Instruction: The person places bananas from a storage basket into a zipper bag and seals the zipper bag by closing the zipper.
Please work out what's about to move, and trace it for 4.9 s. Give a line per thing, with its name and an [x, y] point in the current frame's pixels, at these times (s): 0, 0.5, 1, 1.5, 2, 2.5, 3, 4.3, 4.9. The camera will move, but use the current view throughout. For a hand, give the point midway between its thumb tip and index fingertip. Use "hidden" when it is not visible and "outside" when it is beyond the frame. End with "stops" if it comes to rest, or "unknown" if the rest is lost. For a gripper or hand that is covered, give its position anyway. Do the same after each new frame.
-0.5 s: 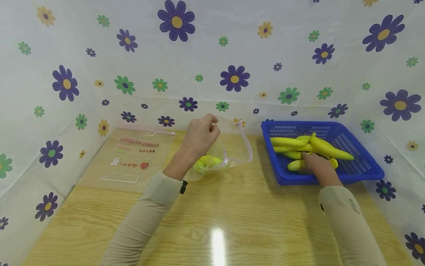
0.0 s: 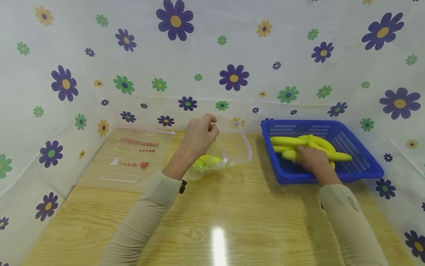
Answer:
yellow banana: [302, 156] [294, 149] [291, 136] [270, 135] [252, 155] [246, 159] [241, 156] [210, 169] [216, 163]
left hand: [209, 125] [209, 125] [211, 128] [213, 130] [215, 133] [214, 133] [217, 135] [217, 135] [213, 132]
right hand: [284, 156] [283, 140] [286, 128] [267, 127] [246, 138] [237, 146] [235, 142] [240, 171] [239, 159]

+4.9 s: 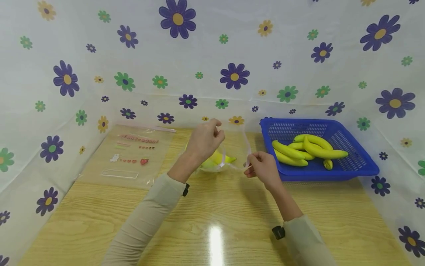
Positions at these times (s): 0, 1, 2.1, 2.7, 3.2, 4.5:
clear zipper bag with pink seal: [221, 153] [215, 142] [217, 151] [217, 154] stops
left hand: [214, 129] [187, 107] [205, 131] [206, 144] [204, 140] [205, 146]
right hand: [239, 156] [238, 116] [240, 143] [241, 144] [247, 147] [243, 150]

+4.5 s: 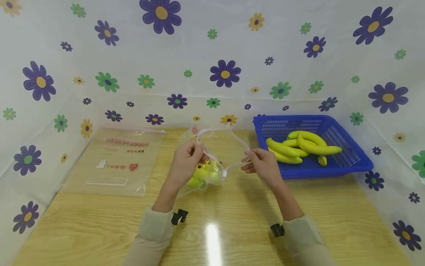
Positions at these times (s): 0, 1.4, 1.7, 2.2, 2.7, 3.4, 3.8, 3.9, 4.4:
yellow banana: [285, 149] [281, 148] [279, 148] [274, 147] [297, 126] [260, 140] [250, 139] [250, 139] [243, 145]
right hand: [236, 151] [272, 141] [270, 147] [266, 147] [281, 132] [252, 138] [240, 140] stops

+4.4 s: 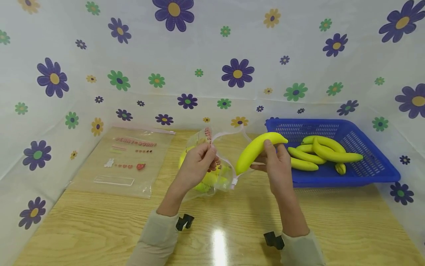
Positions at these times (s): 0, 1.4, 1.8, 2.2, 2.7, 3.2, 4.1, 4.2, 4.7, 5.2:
yellow banana: [256, 146] [226, 155] stops
yellow banana: [303, 165] [303, 165] [303, 165] [303, 165] [303, 165] [303, 165] [292, 162] [291, 162] [287, 159] [286, 149]
right hand: [254, 141] [246, 150] [251, 149] [254, 149] [262, 148] [272, 145] [283, 160] [282, 160] [282, 162] [282, 155]

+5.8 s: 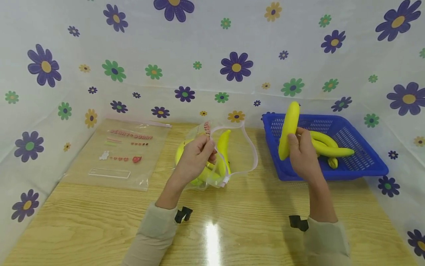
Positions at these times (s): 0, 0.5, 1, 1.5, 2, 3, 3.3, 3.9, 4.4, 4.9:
yellow banana: [289, 131] [264, 148] [244, 151] [241, 154] [238, 157] [231, 159] [230, 161] [226, 158] [223, 159] [217, 154]
left hand: [207, 146] [210, 145] [211, 142] [211, 142] [211, 142] [211, 143] [211, 142] [213, 144] [217, 150] [219, 168]
right hand: [279, 131] [260, 148] [245, 153] [242, 151] [244, 157] [241, 155] [237, 158] [235, 154] [233, 153] [232, 152]

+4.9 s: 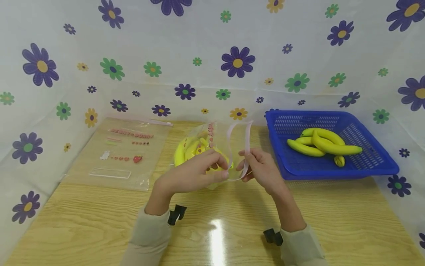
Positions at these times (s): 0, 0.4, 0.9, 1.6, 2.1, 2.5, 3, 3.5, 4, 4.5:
clear zipper bag with pink seal: [210, 153] [211, 154] [210, 155] [214, 147] [214, 159] [217, 151] [220, 153] [217, 154] stops
left hand: [220, 169] [206, 170] [196, 172] [167, 134] [160, 119] [166, 119] [171, 122] [170, 123] [167, 124] [166, 124]
right hand: [233, 152] [236, 144] [234, 126] [254, 122] [255, 121] [262, 122] [266, 126] [245, 131] [187, 123] [172, 123]

